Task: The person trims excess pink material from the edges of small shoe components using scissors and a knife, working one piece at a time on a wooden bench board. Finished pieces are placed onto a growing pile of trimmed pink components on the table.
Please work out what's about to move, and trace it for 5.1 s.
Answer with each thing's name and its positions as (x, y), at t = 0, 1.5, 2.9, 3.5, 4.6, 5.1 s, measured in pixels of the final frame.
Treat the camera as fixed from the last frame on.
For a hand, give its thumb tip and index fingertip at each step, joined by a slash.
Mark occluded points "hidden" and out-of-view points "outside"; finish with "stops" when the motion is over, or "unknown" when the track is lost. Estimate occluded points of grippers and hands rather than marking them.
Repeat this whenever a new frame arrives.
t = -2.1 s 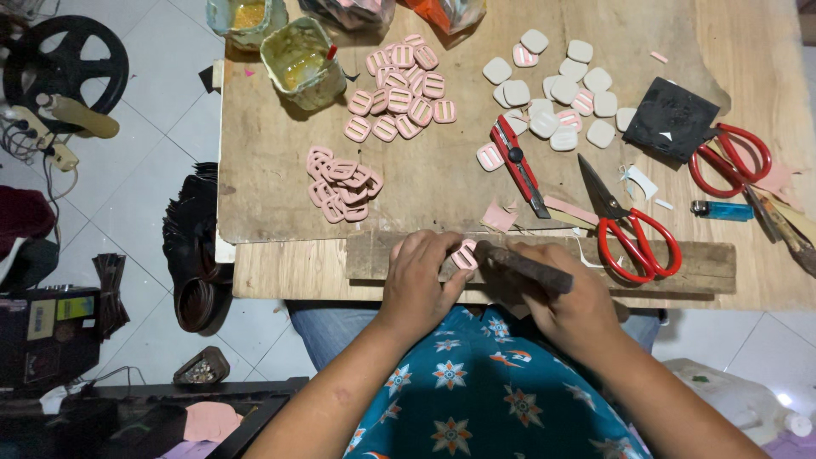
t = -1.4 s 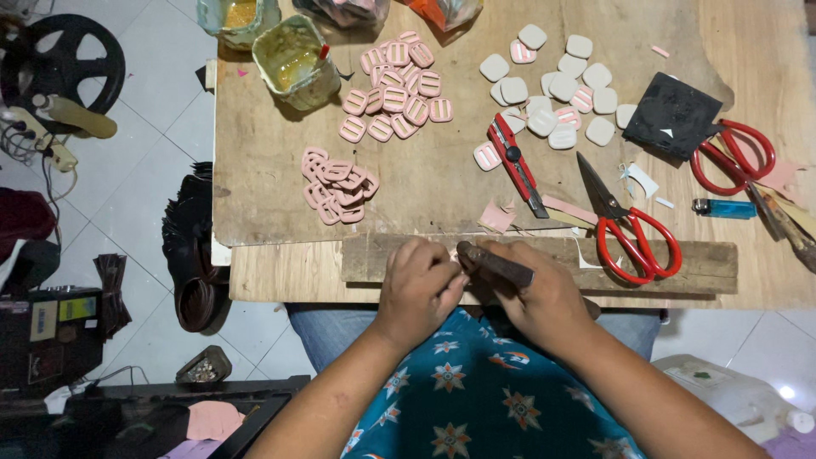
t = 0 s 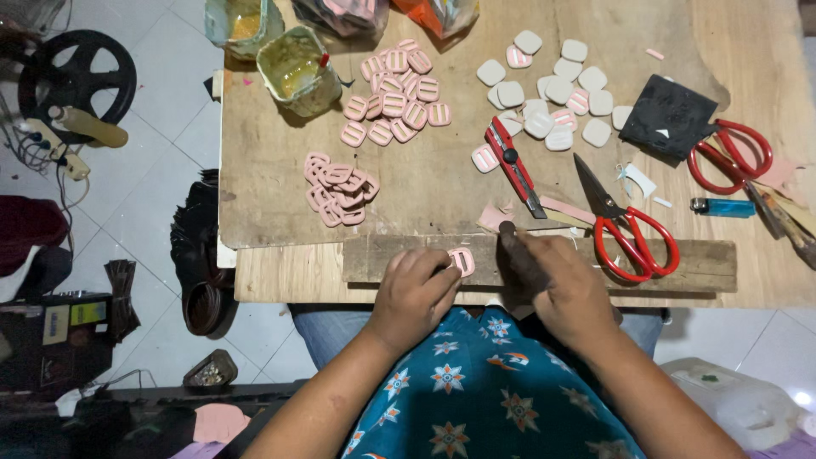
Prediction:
hammer with wooden handle: (523, 264) (512, 274) (508, 275) (500, 266) stops
pink slotted buckle piece: (462, 261) (466, 265) (429, 227) (338, 179) (349, 164) (349, 164)
left hand: (459, 284)/(456, 271) (466, 281)/(459, 263) (417, 233)/(419, 219) (331, 186)/(324, 172) (404, 217)/(403, 207) (406, 220)/(405, 211)
right hand: (525, 271)/(520, 234) (515, 273)/(513, 236) (507, 274)/(514, 243) (502, 275)/(507, 243) stops

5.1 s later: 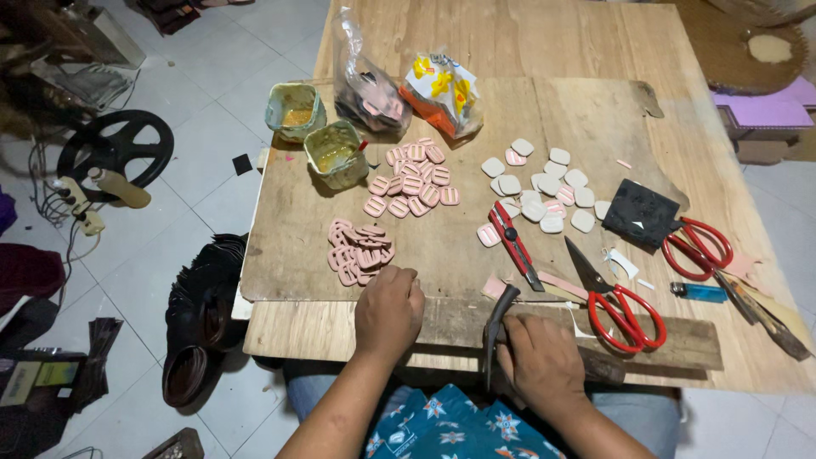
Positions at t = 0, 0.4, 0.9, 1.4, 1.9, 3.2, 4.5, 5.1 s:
pink covered buckle piece: hidden hidden hidden hidden (415, 189) (422, 271) (428, 284) (445, 293)
left hand: (414, 287)/(414, 279) (415, 289)/(414, 283) (417, 293)/(414, 284) (414, 292)/(411, 284) (443, 211)/(440, 190) (417, 278)/(414, 260) (427, 290)/(424, 271) (437, 299)/(439, 283)
right hand: (501, 347)/(507, 316) (502, 351)/(510, 323) (501, 354)/(510, 327) (495, 348)/(499, 318) (491, 345)/(495, 313) (482, 345)/(487, 314) (588, 318)/(608, 297) (607, 324)/(624, 300)

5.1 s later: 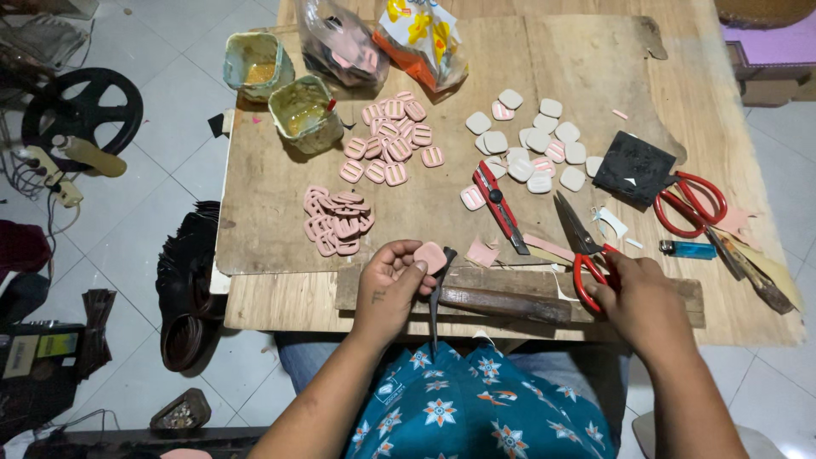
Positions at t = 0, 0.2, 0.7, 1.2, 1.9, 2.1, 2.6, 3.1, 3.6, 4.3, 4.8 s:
red-handled scissors: (590, 255) (591, 255) (532, 319) (510, 331) (508, 337) stops
pink covered buckle piece: (430, 258) (426, 257) (436, 242) (442, 254) (439, 268) (439, 270) (437, 272) (437, 269) (432, 259) (439, 269) (439, 272)
left hand: (422, 264)/(423, 248) (418, 262)/(420, 247) (425, 245)/(426, 229) (429, 250)/(438, 238) (426, 263)/(436, 250) (426, 266)/(437, 253) (424, 266)/(436, 255) (424, 266)/(434, 253) (423, 264)/(428, 247) (419, 258)/(430, 265) (420, 257)/(435, 271)
right hand: (594, 282)/(612, 257) (598, 282)/(618, 259) (527, 359)/(525, 323) (528, 354)/(496, 339) (514, 363)/(501, 351) (517, 360)/(502, 353) (509, 362)/(500, 352) (506, 361)/(505, 353) (513, 368)/(504, 353) (519, 361)/(502, 357) (508, 367)/(504, 356)

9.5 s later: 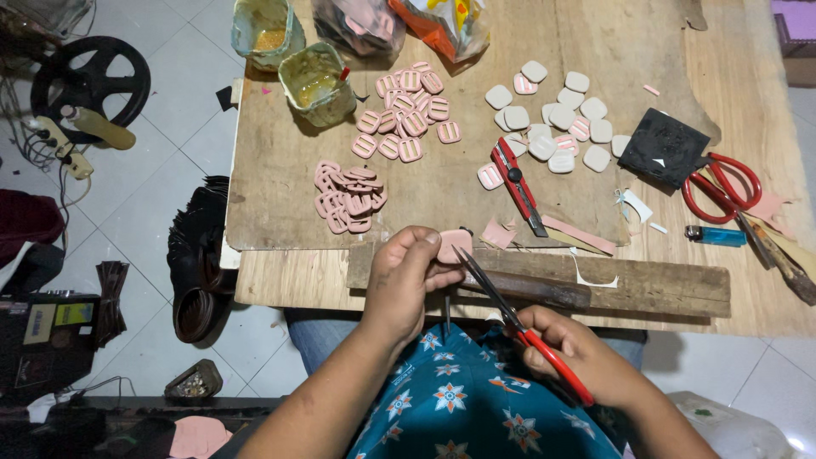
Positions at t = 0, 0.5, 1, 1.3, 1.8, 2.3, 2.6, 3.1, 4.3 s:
hammer with wooden handle: (502, 284) (502, 284) (502, 284) (502, 284) (502, 284) (496, 283) (519, 270) (539, 322) (558, 303)
red-handled scissors: (520, 328) (522, 328) (513, 322) (548, 288) (602, 239) (611, 243) stops
pink covered buckle piece: (454, 246) (457, 252) (452, 252) (430, 243) (432, 250) (433, 246) (440, 247) (465, 260) (488, 273)
left hand: (433, 239)/(444, 242) (437, 239)/(451, 251) (433, 240)/(446, 253) (413, 233)/(425, 236) (424, 256)/(423, 240) (422, 253)/(422, 241) (426, 252)/(429, 236) (453, 264)/(454, 252) (475, 286)/(470, 278)
right hand: (520, 358)/(515, 341) (521, 349)/(514, 342) (515, 351)/(520, 344) (553, 321)/(573, 300) (614, 262)/(629, 247) (505, 305)/(508, 269) (534, 310)/(557, 259) (514, 325)/(510, 286) (514, 300)/(533, 287)

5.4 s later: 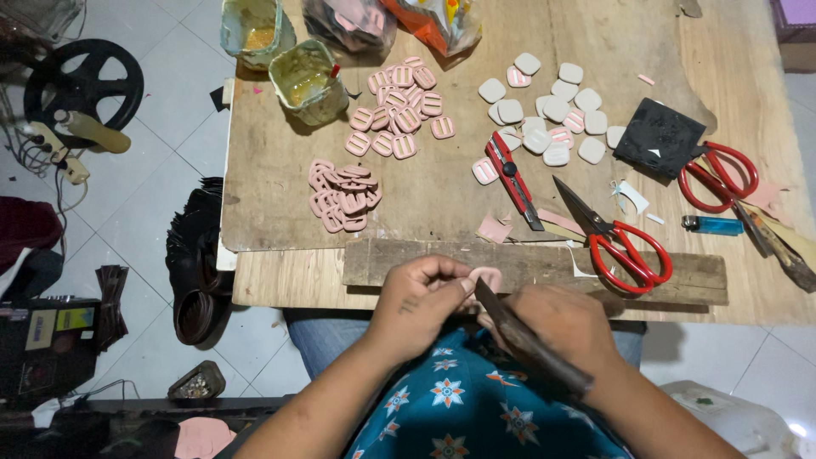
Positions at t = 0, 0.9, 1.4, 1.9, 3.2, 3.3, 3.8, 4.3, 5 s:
hammer with wooden handle: (533, 342) (540, 268) (503, 279) (495, 294) (522, 286) (523, 274) (509, 277) (517, 284) (531, 330)
pink covered buckle piece: (485, 280) (455, 264) (455, 262) (456, 267) (457, 262) (455, 261) (460, 265) (464, 260) (467, 261)
left hand: (470, 284)/(474, 280) (458, 291)/(460, 280) (454, 285)/(450, 279) (443, 289)/(443, 251) (464, 286)/(460, 273) (464, 287)/(461, 276) (463, 286)/(452, 255) (455, 282)/(457, 262) (454, 261)/(457, 251)
right hand: (488, 323)/(510, 316) (530, 294)/(548, 282) (486, 295)/(484, 269) (481, 313)/(471, 283) (510, 301)/(504, 283) (505, 290)/(499, 271) (502, 298)/(493, 268) (534, 297)/(522, 257) (511, 328)/(497, 275)

